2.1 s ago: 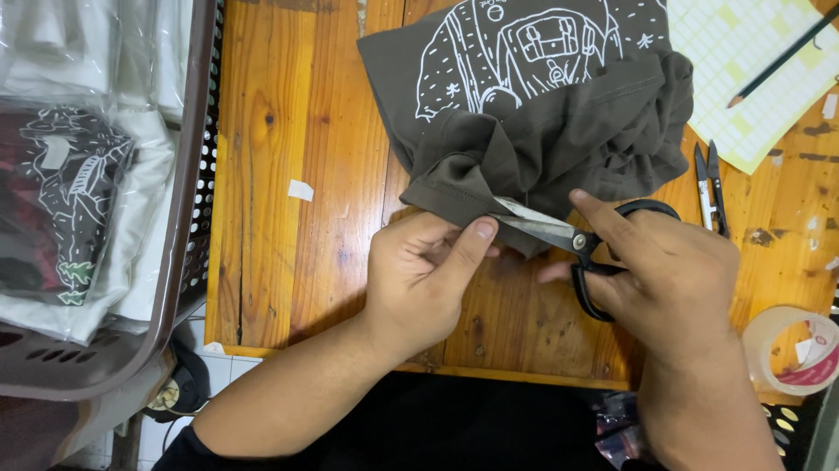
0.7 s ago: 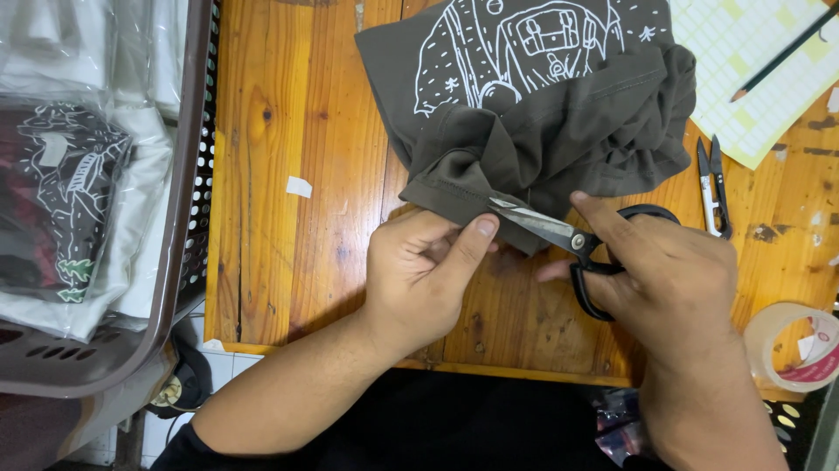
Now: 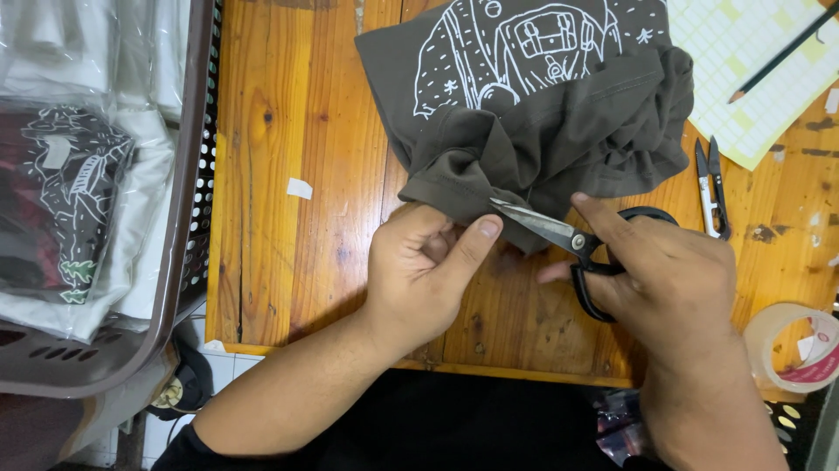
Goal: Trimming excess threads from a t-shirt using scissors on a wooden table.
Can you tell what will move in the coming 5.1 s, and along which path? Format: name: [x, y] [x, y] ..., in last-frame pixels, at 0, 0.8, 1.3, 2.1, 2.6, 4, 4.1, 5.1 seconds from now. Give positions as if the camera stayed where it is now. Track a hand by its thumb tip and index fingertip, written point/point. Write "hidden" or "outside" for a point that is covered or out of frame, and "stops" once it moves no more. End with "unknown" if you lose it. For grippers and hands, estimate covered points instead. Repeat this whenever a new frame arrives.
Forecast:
left hand: [488, 224]/[479, 247] [480, 219]/[481, 230] [481, 217]/[478, 237] [483, 219]/[457, 258] [482, 217]/[468, 249] [486, 220]/[441, 269] [485, 220]/[443, 269] [479, 214]/[460, 260]
right hand: [532, 263]/[582, 200] [530, 267]/[580, 197] [528, 264]/[577, 200] [532, 261]/[582, 202] [535, 272]/[584, 200] [535, 268]/[583, 204] [536, 272]/[582, 202] [532, 290]/[573, 201]

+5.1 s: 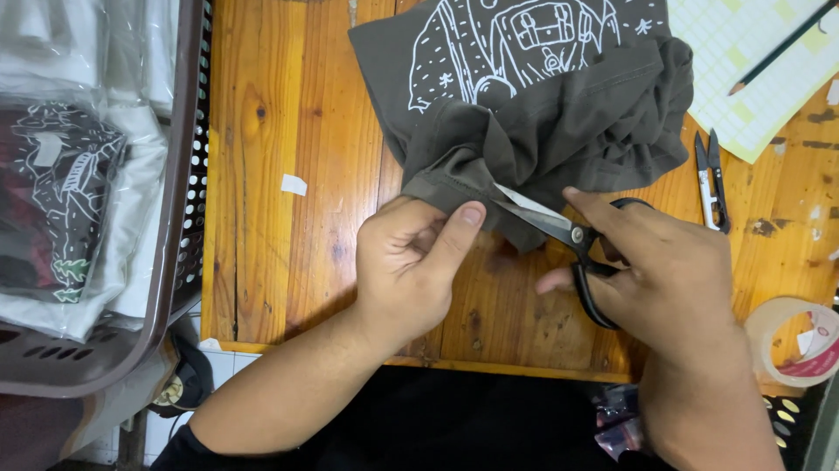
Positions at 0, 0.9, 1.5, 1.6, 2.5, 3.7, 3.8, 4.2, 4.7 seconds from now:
dark olive t-shirt with white print: [524, 105] [525, 107] [531, 105] [530, 105] [526, 127] [522, 131] [521, 124] stops
large black-handled scissors: [589, 242] [584, 243] [626, 194] [645, 189] [694, 229] [701, 232] stops
left hand: [474, 210]/[455, 256] [485, 216]/[458, 266] [423, 181]/[436, 166] [409, 176]/[427, 170] [406, 218]/[423, 210] [416, 242]/[443, 227] [409, 228]/[394, 270] [391, 230]/[383, 273] [390, 234]/[422, 229]
right hand: [530, 286]/[571, 196] [524, 277]/[570, 200] [586, 211]/[623, 153] [596, 197]/[625, 145] [676, 264]/[733, 212] [434, 347]/[487, 230] [421, 436]/[398, 359] [444, 420]/[438, 363] [472, 363]/[479, 311]

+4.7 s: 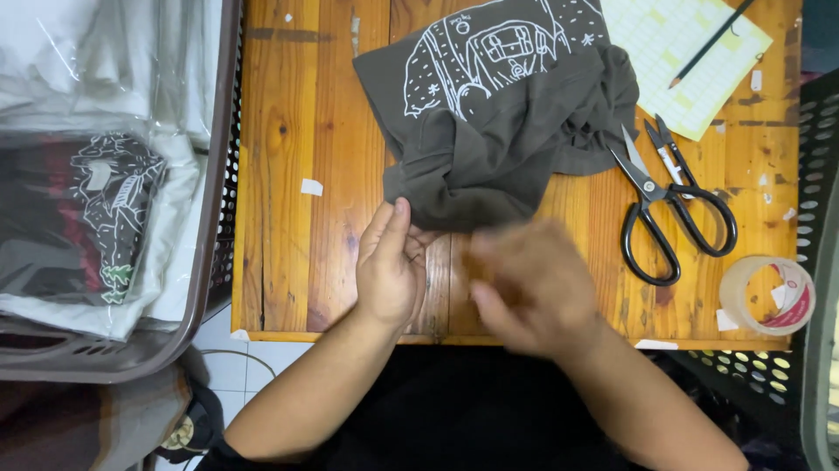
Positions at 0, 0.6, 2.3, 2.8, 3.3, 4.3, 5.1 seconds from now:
dark olive t-shirt with white print: [496, 110] [503, 104] [514, 104] [513, 87] [497, 73] [477, 108] [452, 124]
left hand: [395, 214]/[422, 208] [447, 226]/[367, 159] [484, 170]/[413, 102] [446, 138]/[408, 82] [413, 145]/[382, 103] [499, 254]/[490, 249] [384, 202]/[403, 204]
right hand: [472, 297]/[473, 248] [541, 216]/[552, 183] [592, 393]/[597, 400] [545, 194]/[555, 157] [544, 173]/[542, 151] [608, 196]/[601, 194] [535, 238]/[554, 211]

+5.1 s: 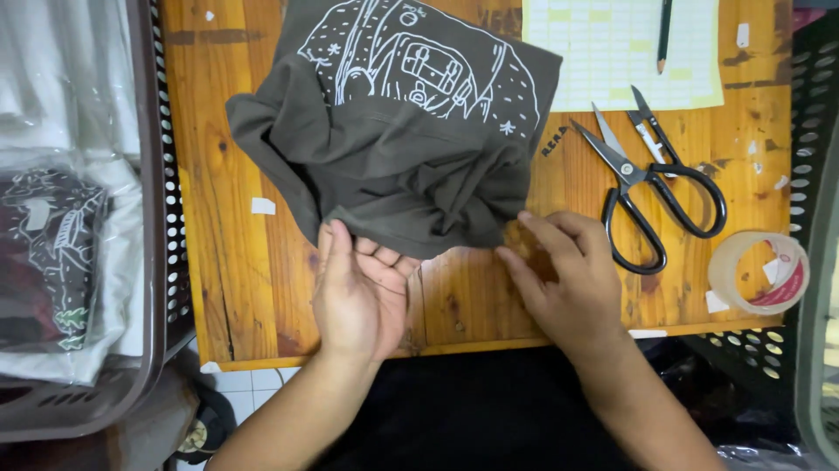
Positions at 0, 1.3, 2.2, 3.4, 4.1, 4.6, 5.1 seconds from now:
dark olive t-shirt with white print: [400, 131] [391, 148] [391, 149] [405, 150] [400, 146] [397, 148] [387, 150]
left hand: [335, 224]/[356, 224] [327, 256]/[346, 240] [369, 261]/[390, 255] [391, 197]/[397, 190] [390, 186]/[371, 192] [350, 190]/[367, 156] [343, 192]/[347, 175]
right hand: [504, 244]/[520, 216] [521, 245]/[521, 247] [505, 219]/[504, 206] [527, 234]/[519, 237] [518, 213]/[511, 212] [530, 203]/[531, 162] [476, 202]/[491, 201]

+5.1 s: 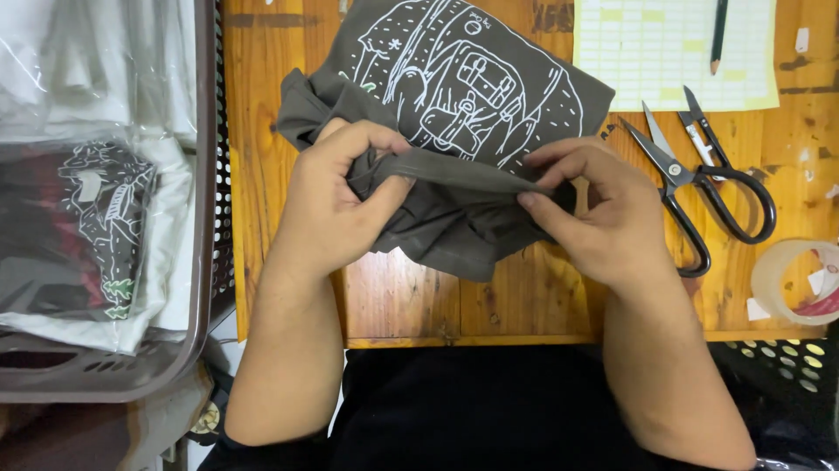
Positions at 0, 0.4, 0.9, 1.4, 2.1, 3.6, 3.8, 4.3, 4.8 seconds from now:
dark olive t-shirt with white print: [448, 137] [450, 137] [466, 141] [458, 139] [470, 135] [469, 134] [463, 127] [465, 130] [456, 136]
left hand: [403, 177]/[410, 160] [424, 183]/[416, 170] [435, 183]/[426, 182] [426, 170]/[423, 189] [404, 157]/[403, 181] [487, 215]/[504, 211] [485, 228]/[495, 212] [478, 235]/[503, 220] [449, 237]/[504, 230]
right hand: [530, 195]/[547, 193] [526, 221]/[532, 171] [633, 142]/[635, 160] [496, 185]/[493, 104] [559, 186]/[560, 186] [543, 191]/[542, 194] [630, 186]/[636, 167] [672, 234]/[718, 174] [693, 232]/[716, 170]

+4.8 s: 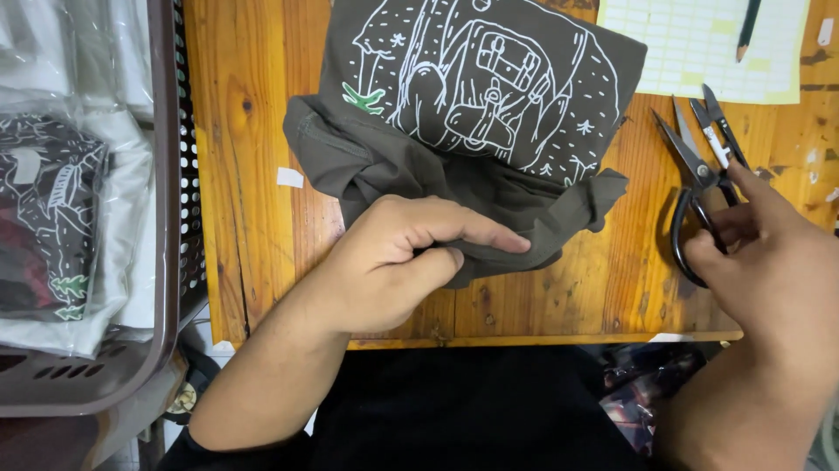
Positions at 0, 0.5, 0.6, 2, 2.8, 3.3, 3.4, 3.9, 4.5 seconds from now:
large black-handled scissors: [708, 190] [698, 200] [697, 200] [623, 268] [618, 261] [618, 259] [618, 258] stops
left hand: [457, 250]/[520, 245] [501, 282]/[504, 258] [503, 283]/[503, 260] [481, 234]/[514, 228] stops
right hand: [699, 233]/[729, 170] [678, 242]/[738, 184] [677, 249]/[738, 186] [605, 269]/[646, 232] [599, 263]/[639, 226] [601, 261]/[641, 224] [599, 266]/[642, 224] [597, 263]/[641, 222] [599, 254]/[622, 222]

